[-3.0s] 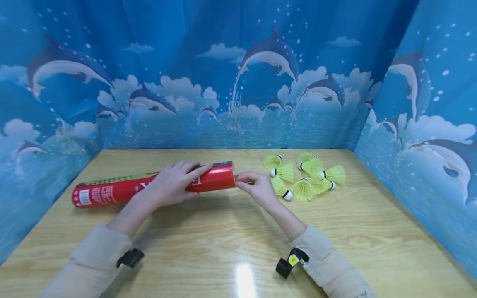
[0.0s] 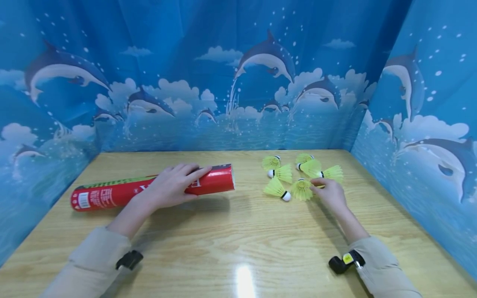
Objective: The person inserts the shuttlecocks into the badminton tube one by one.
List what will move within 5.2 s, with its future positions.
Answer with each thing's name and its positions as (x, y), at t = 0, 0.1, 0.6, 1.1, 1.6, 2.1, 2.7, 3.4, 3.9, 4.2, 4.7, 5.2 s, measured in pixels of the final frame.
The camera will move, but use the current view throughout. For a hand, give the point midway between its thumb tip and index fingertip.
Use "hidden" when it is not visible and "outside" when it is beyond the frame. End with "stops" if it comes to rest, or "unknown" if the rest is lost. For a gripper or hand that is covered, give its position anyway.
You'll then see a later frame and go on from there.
yellow shuttlecock: (302, 190) (304, 189) (307, 186) (288, 178) (265, 178) (245, 177) (239, 176) (236, 177) (233, 177) hidden hidden hidden
right hand: (311, 184) (313, 184) (315, 180) (299, 175) (274, 172) (252, 172) (241, 173) (236, 174) (232, 175) (231, 175) (230, 174) (242, 168)

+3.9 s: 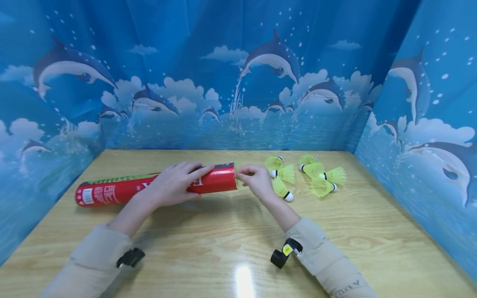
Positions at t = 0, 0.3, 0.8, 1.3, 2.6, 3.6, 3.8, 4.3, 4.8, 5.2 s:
yellow shuttlecock: (282, 190) (282, 190) (282, 190) (282, 190) (282, 190) (282, 194) (284, 194) (283, 181) (266, 170) (244, 172)
right hand: (235, 174) (234, 174) (234, 174) (245, 168) (277, 179) (284, 183) (287, 184) (289, 180) (272, 172) (247, 177)

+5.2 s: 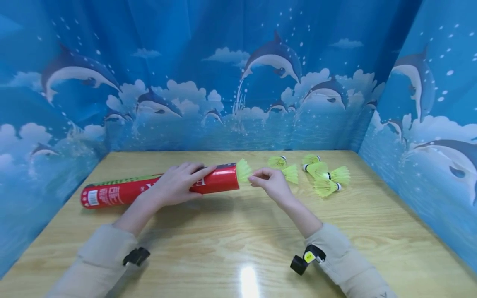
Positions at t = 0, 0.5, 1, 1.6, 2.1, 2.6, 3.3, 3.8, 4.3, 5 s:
yellow shuttlecock: (290, 174) (290, 174) (290, 174) (290, 174) (290, 174) (290, 174) (288, 174) (291, 171) (266, 169) (251, 169)
right hand: (250, 177) (243, 178) (243, 175) (237, 178) (237, 180) (270, 161) (296, 167) (298, 168) (272, 168) (247, 166)

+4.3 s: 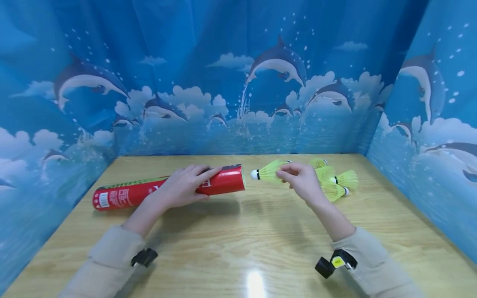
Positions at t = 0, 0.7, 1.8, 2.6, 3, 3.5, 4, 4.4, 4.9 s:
yellow shuttlecock: (268, 173) (252, 174) (247, 174) hidden hidden hidden hidden hidden hidden
right hand: (277, 171) (252, 170) (245, 175) (271, 162) (288, 156) (290, 163) (293, 164) (298, 168) (292, 166)

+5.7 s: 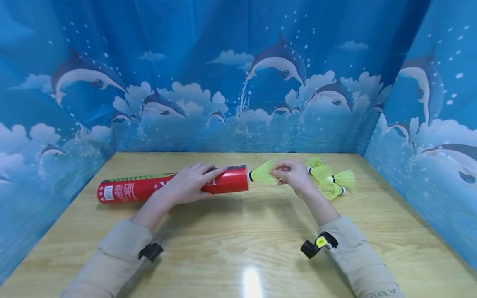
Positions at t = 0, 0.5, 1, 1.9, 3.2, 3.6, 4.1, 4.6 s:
yellow shuttlecock: (264, 174) (254, 177) (251, 175) (252, 176) hidden hidden hidden hidden
right hand: (271, 171) (256, 174) (254, 172) (251, 174) (263, 171) (290, 169) (325, 168) (333, 178)

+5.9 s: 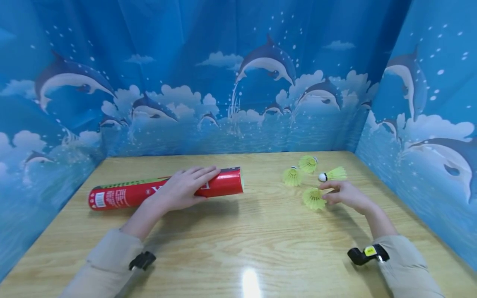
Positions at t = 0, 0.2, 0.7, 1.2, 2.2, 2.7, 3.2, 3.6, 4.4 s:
yellow shuttlecock: (314, 199) (315, 195) (314, 192) (292, 180) (248, 178) (246, 179) stops
right hand: (320, 191) (322, 188) (320, 186) (299, 177) (251, 174) (249, 173) (248, 174) (244, 176) (241, 176)

